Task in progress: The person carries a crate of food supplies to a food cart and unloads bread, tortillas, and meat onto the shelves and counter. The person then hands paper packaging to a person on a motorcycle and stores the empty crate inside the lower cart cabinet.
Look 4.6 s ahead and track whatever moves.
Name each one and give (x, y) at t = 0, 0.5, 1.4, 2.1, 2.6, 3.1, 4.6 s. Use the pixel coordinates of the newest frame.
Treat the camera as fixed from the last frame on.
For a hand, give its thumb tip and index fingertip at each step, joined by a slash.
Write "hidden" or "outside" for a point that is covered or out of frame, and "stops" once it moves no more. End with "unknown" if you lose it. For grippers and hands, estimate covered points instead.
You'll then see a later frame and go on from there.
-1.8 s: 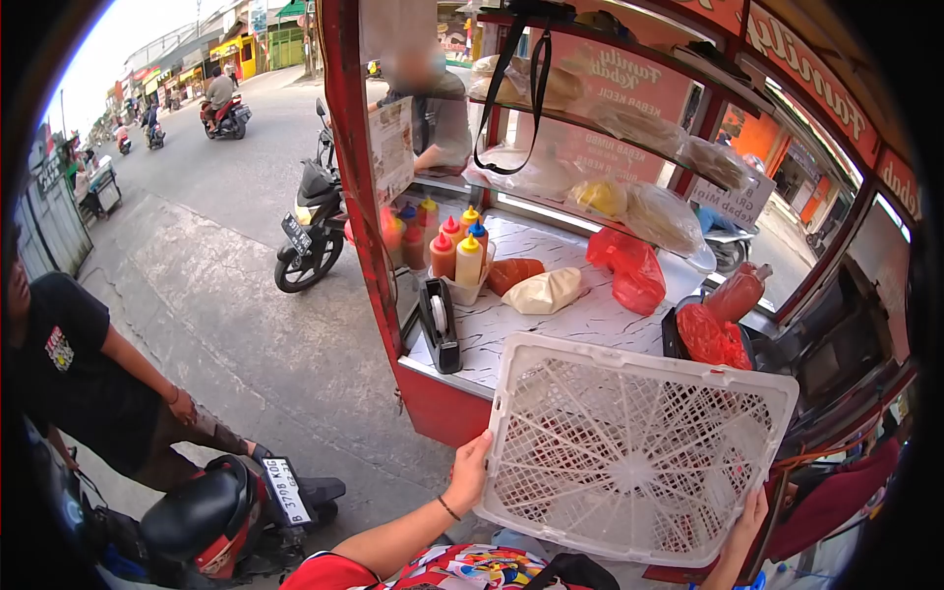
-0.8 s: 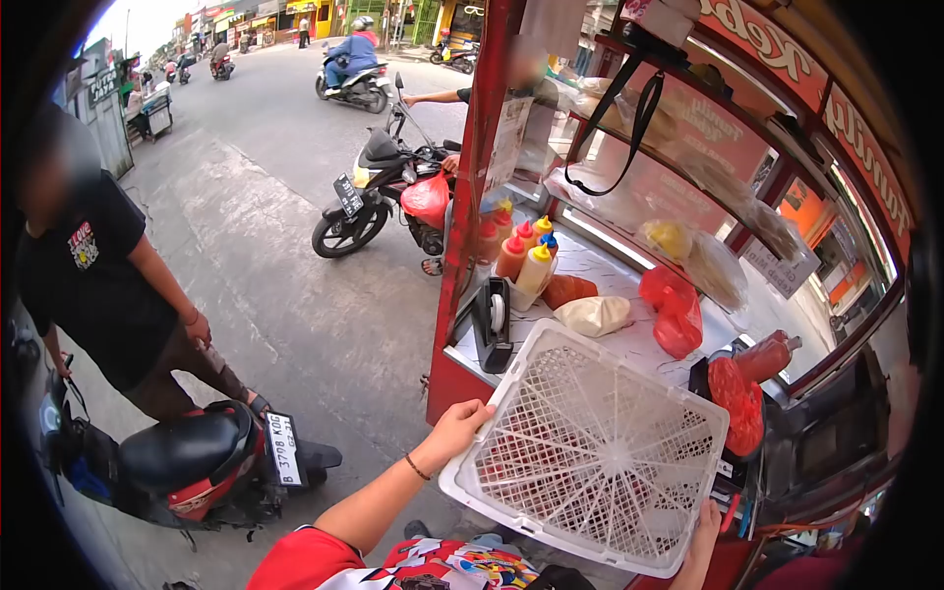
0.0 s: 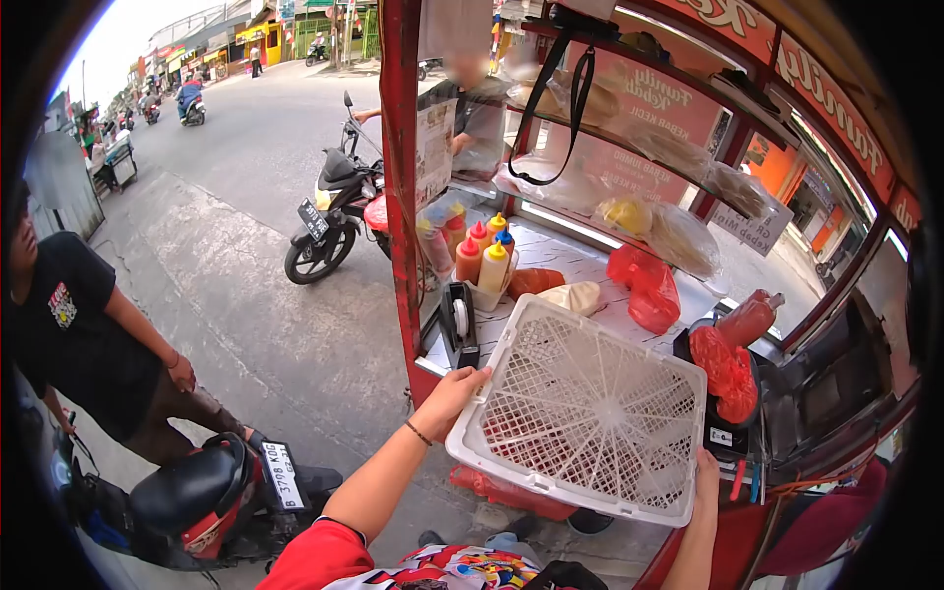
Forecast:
white plastic lattice crate: (587, 409) (590, 408) (587, 381) (583, 384) (582, 378) (589, 373) (589, 373)
left hand: (489, 369)/(490, 387) (459, 424)/(456, 439) (487, 405)/(472, 391) (528, 444)/(540, 426) (519, 434)/(534, 417) (446, 359)/(450, 337) (421, 264)/(396, 218)
right hand: (700, 448)/(690, 450) (699, 446)/(689, 452) (707, 424)/(712, 423) (705, 431)/(713, 419) (667, 424)/(674, 414) (617, 359)/(621, 347) (718, 208)/(730, 196)

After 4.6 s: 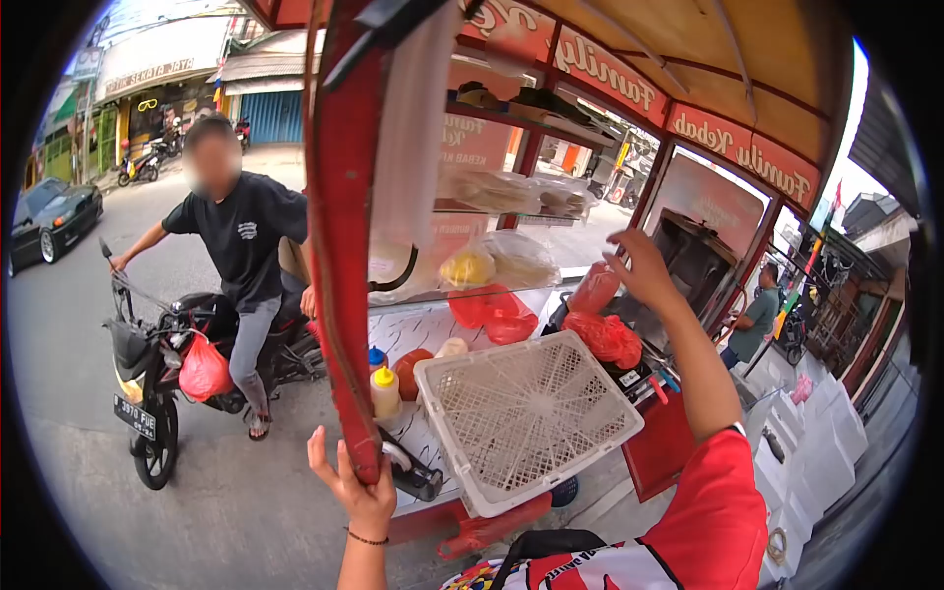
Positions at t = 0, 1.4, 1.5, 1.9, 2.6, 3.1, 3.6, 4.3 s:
left hand: (382, 458)/(341, 440) (368, 471)/(327, 469) (369, 471)/(326, 468) (371, 468)/(329, 461) (370, 469)/(326, 463) (369, 471)/(325, 468) (368, 472)/(319, 466) (576, 352)/(584, 330)
right hand: (608, 257)/(612, 242) (580, 128)/(583, 117) (581, 129)/(584, 117) (581, 131)/(585, 119) (573, 124)/(574, 120) (576, 125)/(576, 117) (574, 123)/(574, 115) (583, 126)/(584, 118)

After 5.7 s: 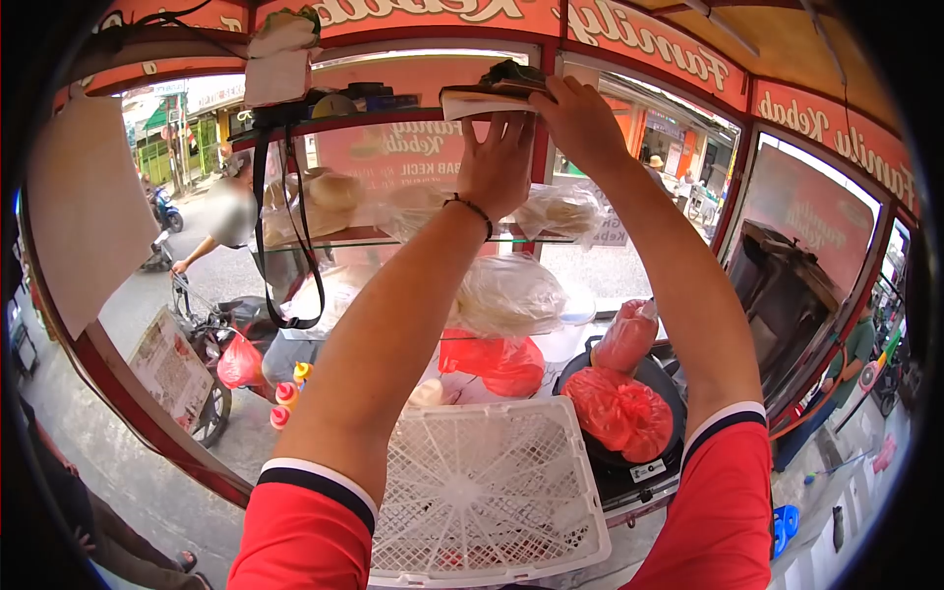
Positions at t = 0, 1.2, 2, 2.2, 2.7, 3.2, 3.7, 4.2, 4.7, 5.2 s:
bundle of brown and white paper wrappers: (491, 100) (494, 96) (566, 273) (499, 412) outside (276, 587) (322, 570) (358, 515) (402, 510) (362, 508)
left hand: (519, 167)/(531, 114) (508, 169)/(518, 113) (456, 370)/(456, 307) (399, 426)/(394, 370) (230, 540)/(292, 514) outside/(314, 584) outside/(328, 579) (399, 554)/(383, 535) (432, 555)/(419, 523) (393, 560)/(375, 541)
right hand: (549, 115)/(536, 98) (557, 89)/(536, 66) (672, 113)/(670, 99) (581, 211)/(588, 189) (183, 566)/(181, 542) (229, 535)/(235, 523) (321, 562)/(307, 523) (414, 560)/(412, 509) (494, 545)/(494, 516) (405, 563)/(392, 533)

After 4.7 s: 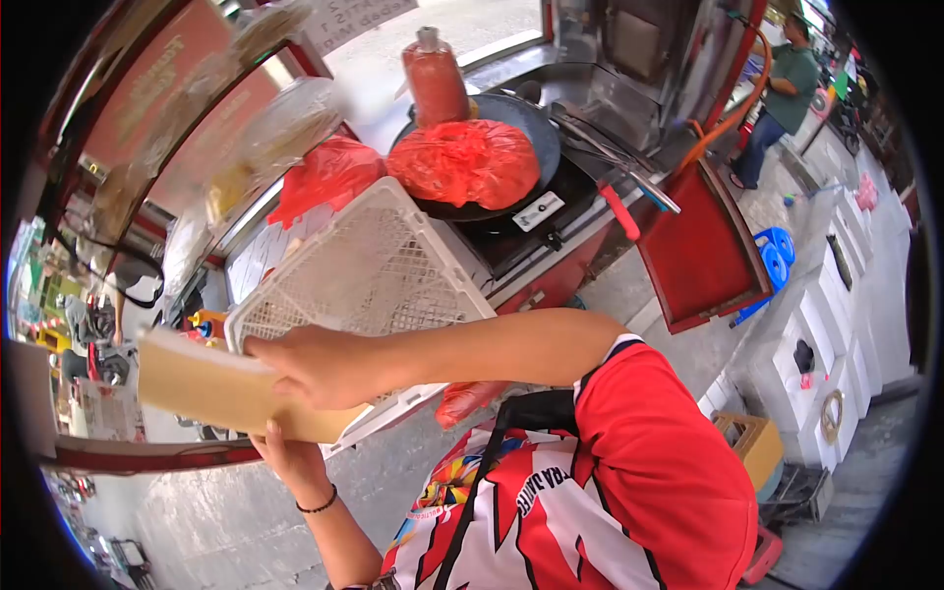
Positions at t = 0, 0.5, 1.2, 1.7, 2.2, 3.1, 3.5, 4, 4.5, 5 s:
bundle of brown and white paper wrappers: (243, 389) (212, 415) (195, 522) (226, 497) (227, 494) (227, 513) (205, 502) (242, 552) (234, 502) (251, 476)
left hand: (269, 422)/(259, 394) (254, 442)/(240, 431) (216, 536)/(205, 506) (235, 504)/(237, 488) (235, 502)/(238, 487) (251, 532)/(242, 512) (235, 515)/(221, 488) (247, 560)/(241, 541) (233, 496)/(238, 491) (275, 494)/(254, 465)
right hand: (281, 391)/(265, 359) (249, 441)/(236, 417) (215, 542)/(202, 527) (227, 513)/(224, 500) (229, 509)/(228, 494) (245, 535)/(242, 520) (221, 527)/(217, 511) (109, 484)/(104, 468) (344, 314)/(348, 296) (378, 177)/(376, 162)

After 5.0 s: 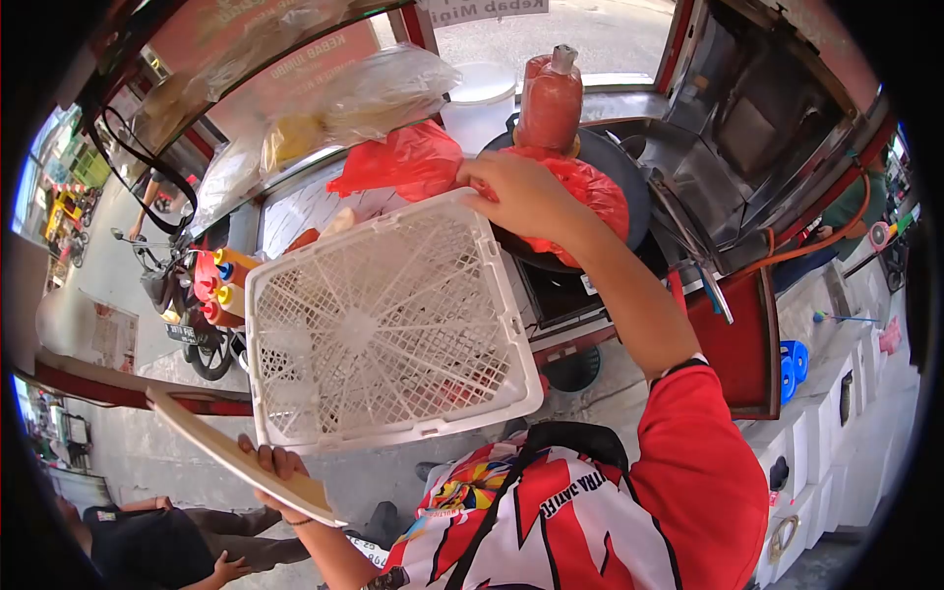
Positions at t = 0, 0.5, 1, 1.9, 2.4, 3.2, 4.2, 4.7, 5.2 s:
bundle of brown and white paper wrappers: (240, 457) (247, 459) (186, 514) (157, 447) (123, 372) (125, 323) (102, 297) stops
left hand: (262, 483)/(245, 446) (258, 469)/(246, 438) (217, 513)/(208, 488) (215, 439)/(220, 422) (178, 321)/(178, 312) (176, 278)/(180, 273) (186, 241)/(186, 223) (174, 236)/(168, 215) (152, 376)/(151, 369)
right hand: (471, 199)/(474, 180) (535, 284)/(536, 265) (416, 404)/(407, 390) (252, 468)/(259, 456) (240, 473)/(242, 463) (214, 497)/(226, 487) (238, 500)/(246, 489) (259, 509)/(271, 500) (285, 453)/(291, 440)

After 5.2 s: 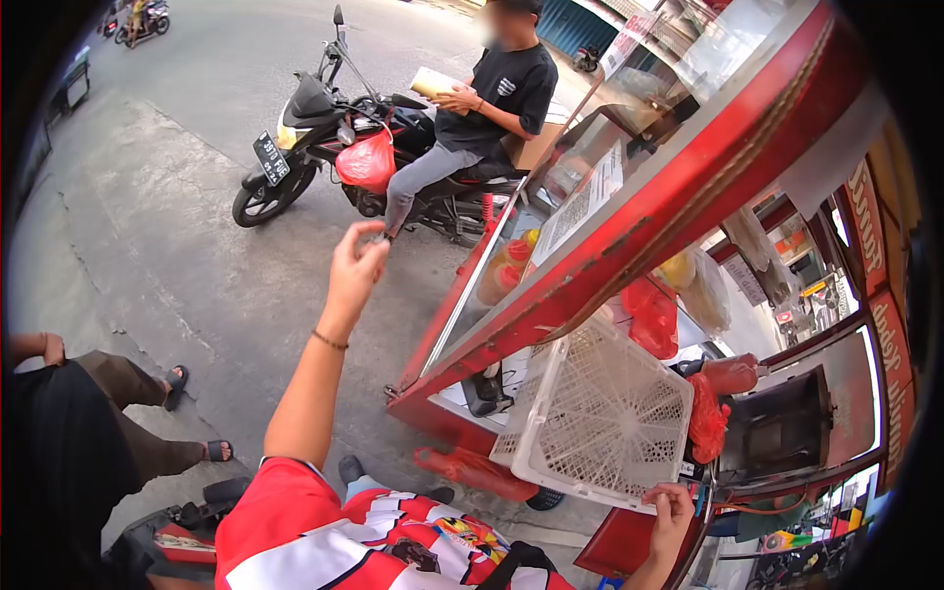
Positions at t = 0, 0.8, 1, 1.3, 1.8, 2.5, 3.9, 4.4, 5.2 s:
white plastic lattice crate: (605, 417) (605, 417) (605, 417) (605, 417) (607, 422) (595, 454) stops
left hand: (387, 244)/(385, 231) (463, 448)/(467, 439) (494, 462)/(495, 453) (531, 432)/(527, 417) (534, 394)/(517, 389) (517, 467)/(494, 458) (525, 532)/(501, 532) (520, 525)/(502, 528) (545, 465)/(530, 461)
right hand: (659, 496)/(659, 488) (656, 507)/(655, 501) (678, 518)/(679, 511) (696, 512)/(695, 508) (711, 488)/(712, 485) (683, 476)/(682, 464) (682, 476)/(683, 471) stops

